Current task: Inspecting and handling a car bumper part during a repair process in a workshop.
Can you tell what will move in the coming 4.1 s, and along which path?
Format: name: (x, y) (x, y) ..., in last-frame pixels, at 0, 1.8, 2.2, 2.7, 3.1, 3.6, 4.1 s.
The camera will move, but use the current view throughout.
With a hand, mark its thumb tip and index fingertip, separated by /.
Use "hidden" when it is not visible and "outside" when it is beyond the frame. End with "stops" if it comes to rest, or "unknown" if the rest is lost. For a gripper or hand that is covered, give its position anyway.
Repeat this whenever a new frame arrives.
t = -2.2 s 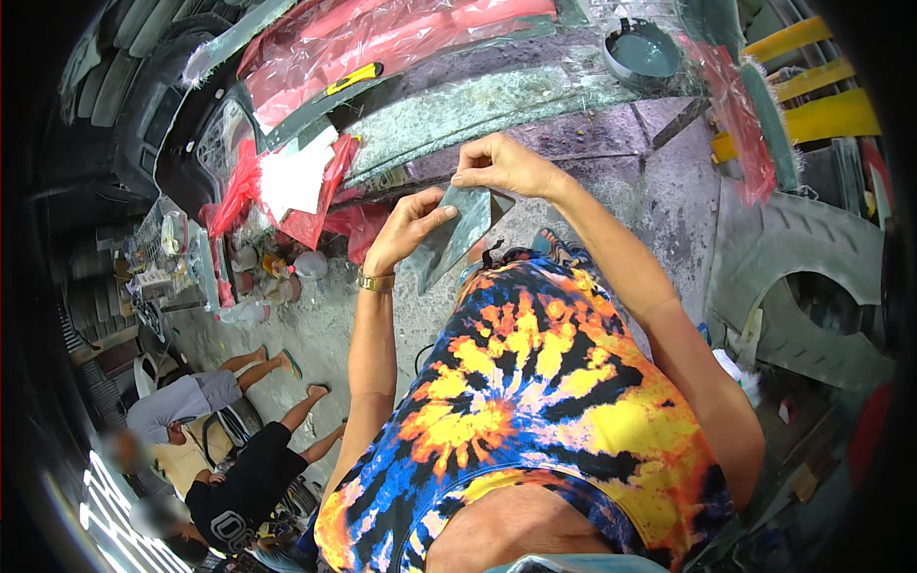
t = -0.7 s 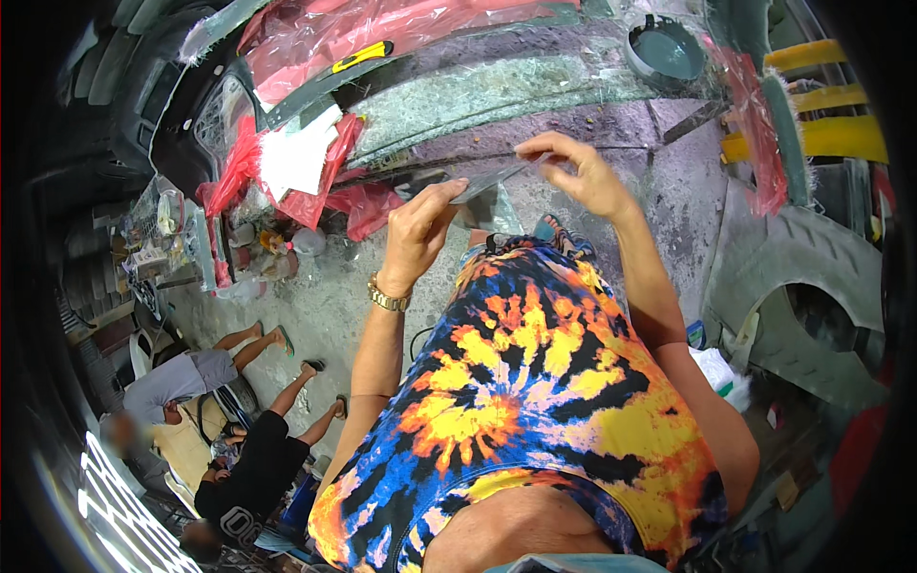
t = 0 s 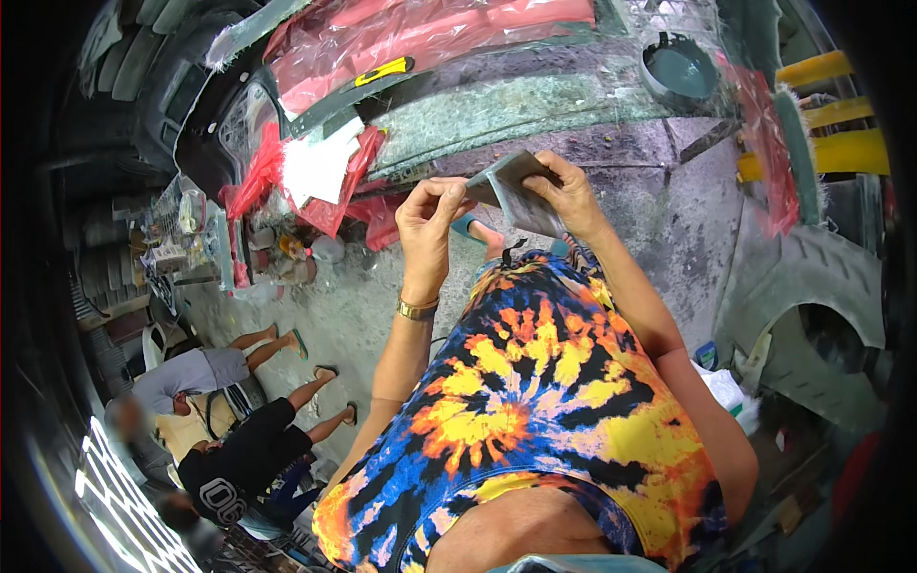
grey fiberglass bumper part: (516, 193) (525, 209) (527, 212) (513, 204) (489, 187) (509, 191) (514, 170)
left hand: (459, 187)/(462, 189) (466, 187)/(464, 194) (442, 190)/(460, 203) (434, 202)/(447, 201) (403, 212)/(416, 203) (406, 202)/(439, 192) (486, 199)/(493, 190)
right hand: (525, 182)/(525, 177) (513, 181)/(518, 178) (514, 182)/(514, 184) (574, 145)/(567, 137) (600, 182)/(582, 173) (618, 157)/(601, 142) (552, 127)/(557, 120)

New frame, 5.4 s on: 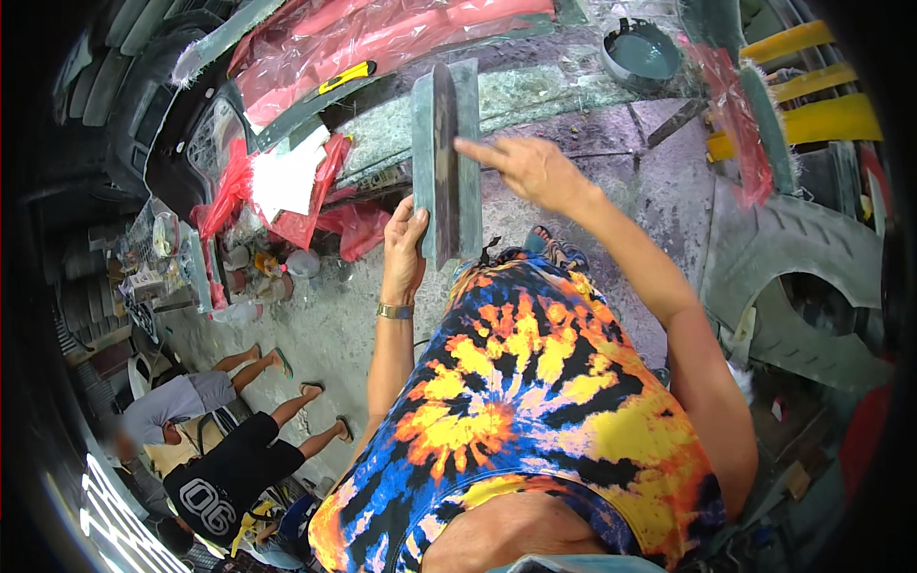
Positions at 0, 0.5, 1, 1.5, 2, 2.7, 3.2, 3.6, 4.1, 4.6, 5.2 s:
grey fiberglass bumper part: (447, 162) (440, 156) (431, 152) (454, 145) (452, 153) (457, 159) (448, 185) (427, 177) (391, 165) (392, 174) (414, 191)
left hand: (424, 209)/(426, 192) (418, 193)/(425, 179) (412, 183)/(419, 176) (469, 208)/(453, 181) (468, 188)/(407, 143) (378, 122)/(391, 114) (424, 176)/(437, 166) (399, 162)/(415, 156) (358, 152)/(378, 146) (368, 164)/(385, 161) (392, 180)/(404, 168)
right hand: (504, 168)/(461, 145) (489, 172)/(449, 151) (505, 239)/(486, 222) (483, 160)/(468, 150) (487, 174)/(470, 157) (492, 186)/(476, 170) (438, 102)/(443, 115) (428, 160)/(429, 157) (488, 227)/(487, 219) (482, 232)/(442, 216) (470, 162)/(415, 161)

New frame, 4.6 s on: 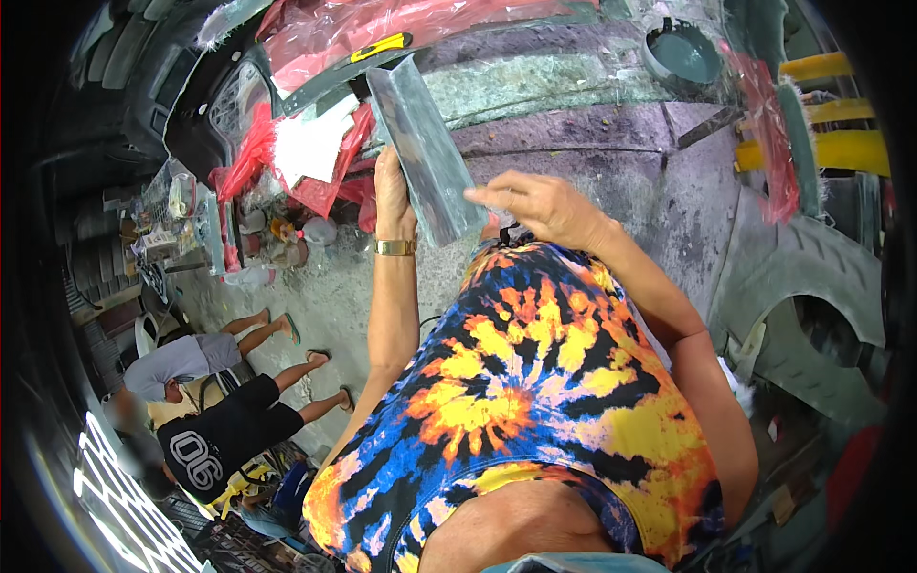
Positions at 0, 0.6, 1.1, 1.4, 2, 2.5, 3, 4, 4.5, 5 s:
grey fiberglass bumper part: (423, 150) (445, 169) (457, 166) (459, 165) (467, 152) (476, 129) (499, 144) (518, 166) (510, 166) (508, 171)
left hand: (399, 138)/(417, 136) (423, 156)/(436, 145) (440, 173)/(448, 159) (440, 182)/(446, 168) (454, 169)/(457, 155) (474, 129)/(441, 105) (443, 102)/(438, 98) (483, 159)/(474, 153) (495, 163)/(472, 151) (469, 151)/(473, 148)
right hand: (510, 217)/(472, 197) (504, 146)/(449, 139) (527, 83)/(496, 59) (550, 89)/(545, 84) (536, 109)/(506, 103) (480, 152)/(502, 94) (502, 166)/(516, 102) (524, 187)/(520, 124) (520, 194)/(515, 127) (520, 200)/(520, 128)

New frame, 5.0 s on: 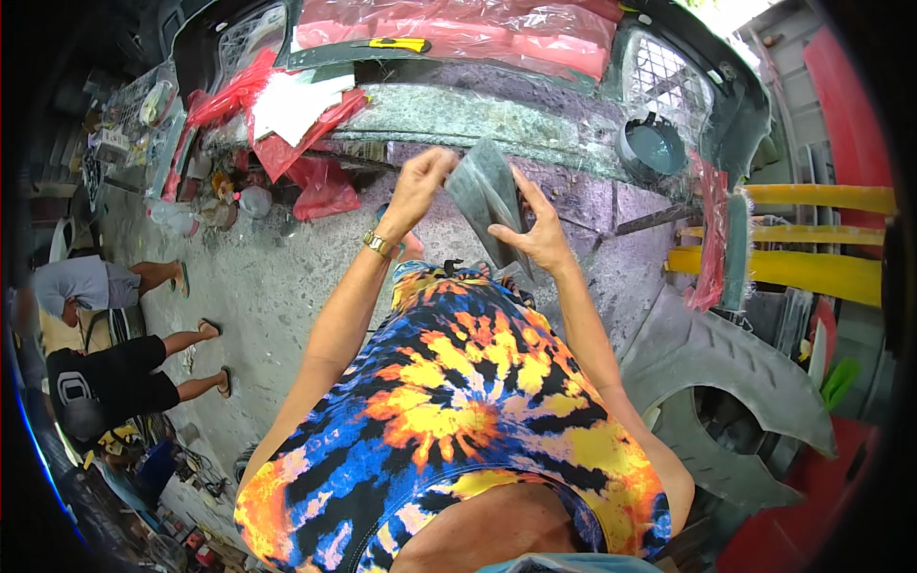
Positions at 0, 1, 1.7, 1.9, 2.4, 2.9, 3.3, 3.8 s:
grey fiberglass bumper part: (490, 201) (463, 164) (439, 165) (420, 163) (408, 166) (411, 170) (436, 182) (446, 169)
left hand: (463, 169)/(464, 168) (459, 150)/(452, 147) (426, 121)/(423, 123) (398, 117)/(401, 118) (377, 120)/(381, 125) (391, 143)/(382, 139) (401, 135)/(339, 109) (387, 175)/(393, 134)
right hand: (491, 230)/(515, 167) (483, 144)/(515, 96) (446, 214)/(465, 173) (470, 256)/(471, 236) (422, 181)/(426, 163) (438, 172)/(431, 179) (459, 179)/(453, 184) (459, 177)/(450, 174)

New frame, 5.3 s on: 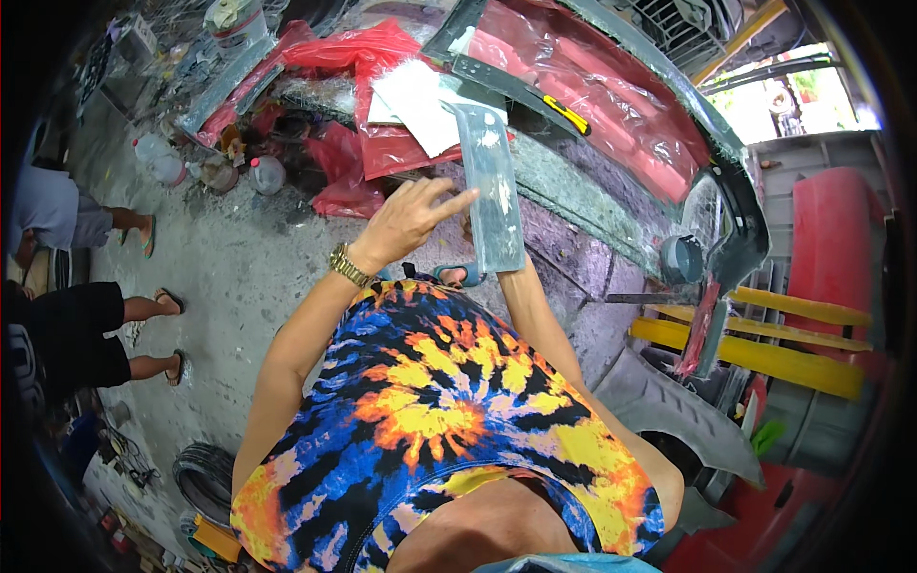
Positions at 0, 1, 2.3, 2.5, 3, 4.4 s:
grey fiberglass bumper part: (491, 186) (484, 176) (447, 182) (448, 181) (447, 183) (458, 175)
left hand: (437, 209)/(475, 189) (426, 257)/(465, 240) (385, 151)/(422, 120) (405, 201)/(447, 181) (389, 156)/(426, 122) (411, 138)/(454, 142)
right hand: (493, 192)/(473, 196) (499, 182)/(472, 181) (471, 194)/(463, 196) (471, 190)/(462, 192) (470, 192)/(462, 193) (473, 184)/(465, 183)

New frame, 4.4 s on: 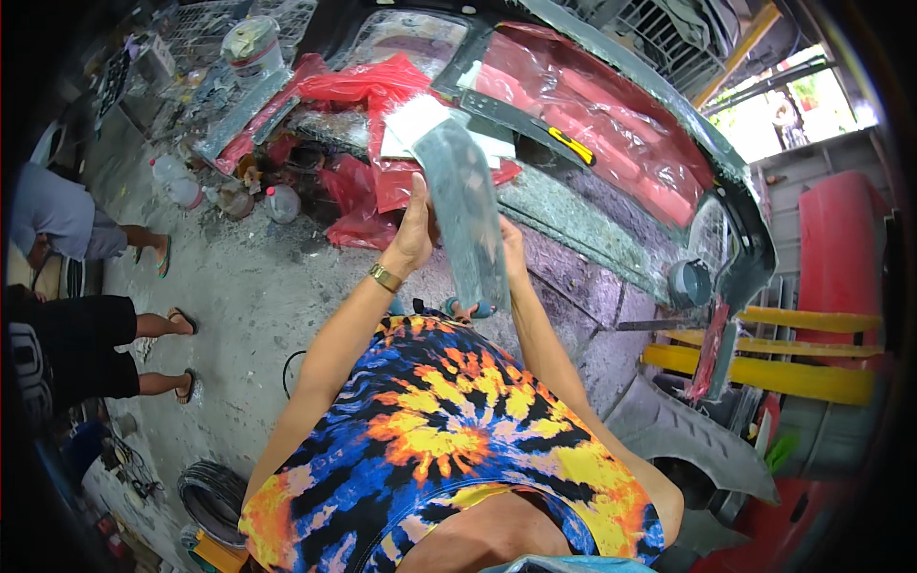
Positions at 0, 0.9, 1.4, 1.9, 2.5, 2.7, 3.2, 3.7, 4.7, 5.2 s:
grey fiberglass bumper part: (467, 212) (445, 231) (448, 214) (506, 261) (539, 271) (567, 302) (566, 420) (527, 458) (345, 510) (351, 519)
left hand: (421, 177)/(463, 180) (416, 228)/(462, 202) (451, 220)/(470, 204) (503, 275)/(530, 241) (548, 265)/(548, 257) (600, 257)/(601, 277) (631, 410)/(616, 417) (587, 464)/(567, 466) (519, 537)/(503, 536) (525, 537)/(512, 537)
right hand: (482, 221)/(474, 220) (518, 170)/(513, 190) (512, 350)/(509, 360) (526, 305)/(520, 303) (543, 338)/(544, 330) (537, 351)/(571, 327) (530, 431)/(540, 430) (501, 468)/(497, 465) (347, 507)/(334, 491) (356, 515)/(347, 496)

